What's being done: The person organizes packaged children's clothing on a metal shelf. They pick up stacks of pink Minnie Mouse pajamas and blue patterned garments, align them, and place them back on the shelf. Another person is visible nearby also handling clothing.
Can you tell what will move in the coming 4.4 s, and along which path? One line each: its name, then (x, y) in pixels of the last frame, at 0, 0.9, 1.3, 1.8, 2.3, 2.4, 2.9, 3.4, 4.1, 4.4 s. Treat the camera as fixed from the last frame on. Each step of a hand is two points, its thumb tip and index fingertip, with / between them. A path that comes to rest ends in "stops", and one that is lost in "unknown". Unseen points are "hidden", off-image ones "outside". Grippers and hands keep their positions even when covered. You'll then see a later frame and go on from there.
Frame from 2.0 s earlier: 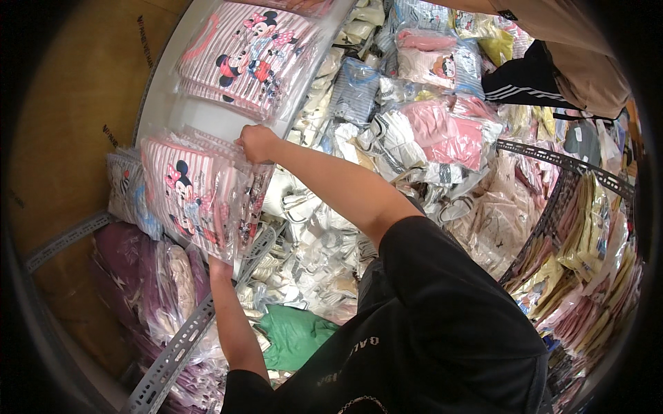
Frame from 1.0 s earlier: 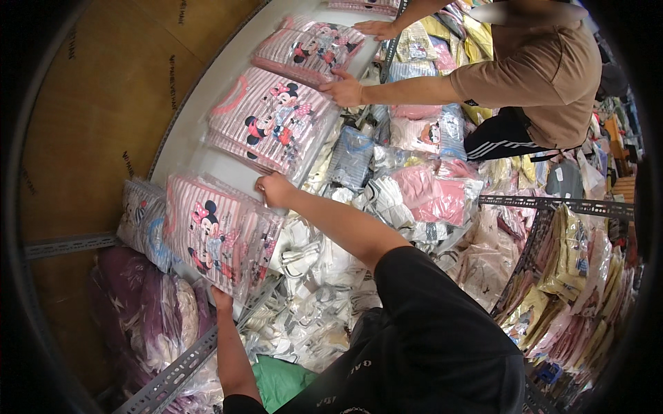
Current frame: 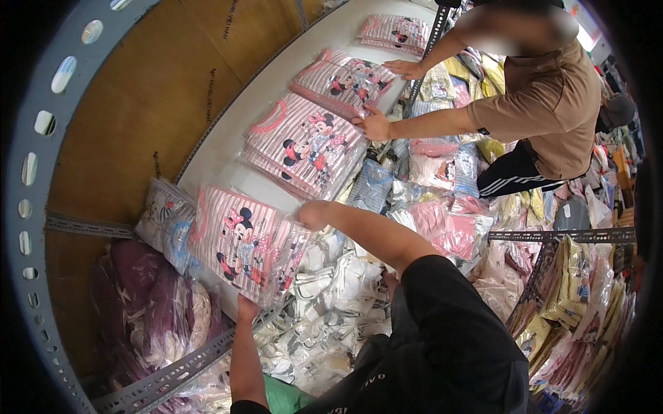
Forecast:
stack of bagged pink striped Minnie Mouse pajamas: (249, 244) (249, 244) (251, 245) (244, 249) (247, 247) (249, 246) (258, 231) (246, 243) (252, 252) (259, 247)
left hand: (262, 293)/(258, 281) (251, 292)/(248, 280) (250, 289)/(255, 279) (262, 287)/(260, 276) (242, 290)/(246, 282) (240, 287)/(242, 282) (237, 272)/(234, 273) (215, 269)/(230, 254) (220, 234)/(198, 221) (250, 232)/(225, 213)
right hand: (312, 227)/(307, 226) (297, 229)/(295, 226) (302, 227)/(304, 224) (302, 236)/(298, 230) (301, 227)/(296, 225) (302, 225)/(295, 223) (288, 211)/(288, 211) (267, 202)/(271, 211) (259, 227)/(270, 238) (282, 222)/(284, 221)

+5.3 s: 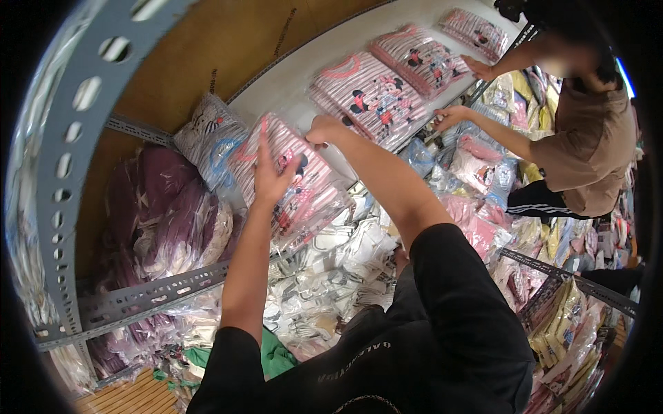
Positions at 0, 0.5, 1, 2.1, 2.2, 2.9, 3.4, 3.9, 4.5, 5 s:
white plastic tie string: hidden hidden hidden hidden hidden (253, 157) (255, 153) (193, 174) (194, 174) (178, 225)
left hand: (296, 160)/(269, 137) (281, 229)/(272, 225) (271, 222)/(274, 225) (218, 162)/(227, 176) (221, 151)/(231, 163) (242, 147)/(250, 152) (238, 156)/(245, 163) (298, 178)/(300, 166) (260, 171)/(266, 170) (166, 135)/(184, 132)
right hand: (312, 139)/(316, 140) (273, 152)/(291, 119) (284, 167)/(293, 124) (289, 137)/(301, 117) (293, 113)/(299, 103) (226, 123)/(216, 113) (221, 132)/(225, 135) (167, 111)/(163, 105) (164, 87)/(154, 95) (172, 52)/(159, 58)

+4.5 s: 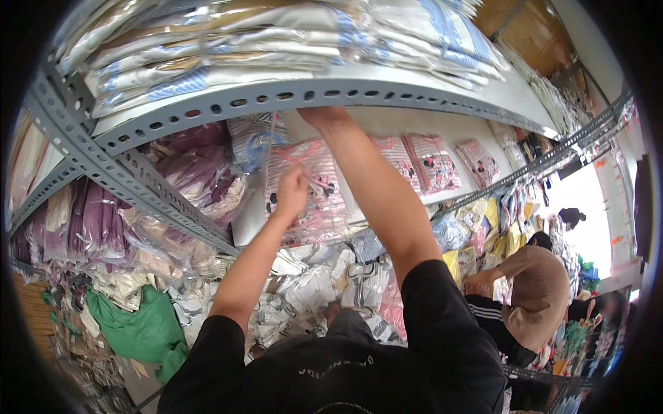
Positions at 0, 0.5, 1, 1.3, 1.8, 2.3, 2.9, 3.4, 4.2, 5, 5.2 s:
white plastic tie string: (271, 140) (230, 165) (279, 152) (313, 132) (305, 134) (299, 162) (285, 200) (277, 196) (291, 256) (292, 213) (292, 201)
left hand: (307, 173)/(309, 176) (272, 97)/(282, 107) (322, 109)/(322, 127) (315, 102)/(312, 118) (284, 83)/(289, 92) (263, 80)/(266, 83) (286, 128)/(281, 131) (299, 129)/(295, 134) (297, 130)/(286, 134) (305, 150)/(292, 154) (306, 149)/(292, 155)
right hand: (322, 73)/(307, 69) (342, 59)/(327, 51) (344, 109)/(345, 106) (324, 103)/(321, 108) (359, 134)/(357, 145) (323, 244)/(315, 247) (301, 255)/(299, 260) (302, 232)/(296, 241) (311, 269)/(308, 281) (295, 231)/(293, 228) (293, 227)/(291, 225)

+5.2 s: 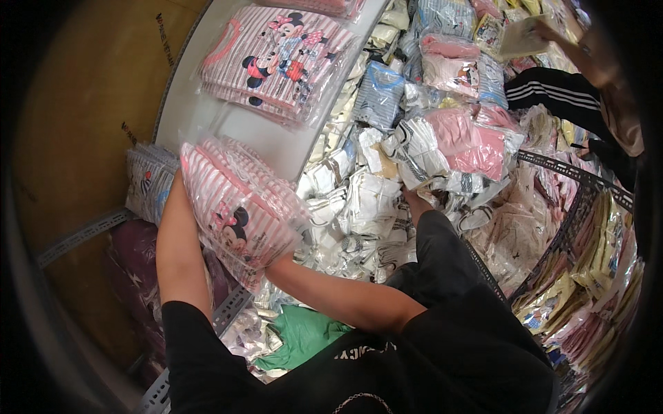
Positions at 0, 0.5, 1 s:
stack of bagged pink striped Minnie Mouse pajamas: (241, 207) (190, 217) (228, 216)
white plastic tie string: (233, 221) (198, 205) (223, 144)
left hand: (200, 137)/(200, 156) (143, 186)/(160, 196) (173, 233)/(196, 243)
right hand: (268, 225)/(267, 219) (252, 202)/(248, 179) (274, 163)/(251, 160)

